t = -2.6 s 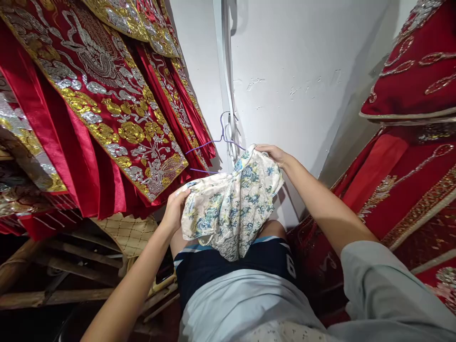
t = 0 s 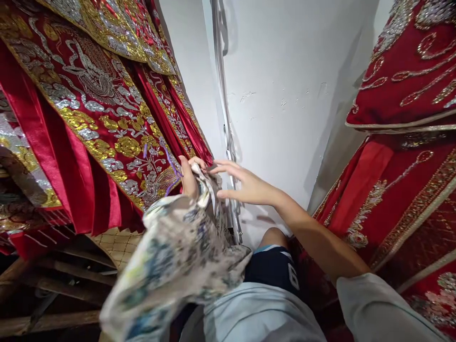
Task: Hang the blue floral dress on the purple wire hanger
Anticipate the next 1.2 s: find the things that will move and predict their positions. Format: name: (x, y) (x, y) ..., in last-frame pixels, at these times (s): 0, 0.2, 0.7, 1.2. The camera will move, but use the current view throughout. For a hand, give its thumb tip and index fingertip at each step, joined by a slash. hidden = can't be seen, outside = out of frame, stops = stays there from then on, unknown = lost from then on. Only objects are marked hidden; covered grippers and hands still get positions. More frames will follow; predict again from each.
blue floral dress: hidden (176, 251) (207, 237) (235, 198)
purple wire hanger: hidden (174, 177) (208, 176) (241, 136)
right hand: (221, 194)/(212, 176) (232, 183)/(230, 179) (278, 185)/(272, 192) (299, 150)/(296, 160)

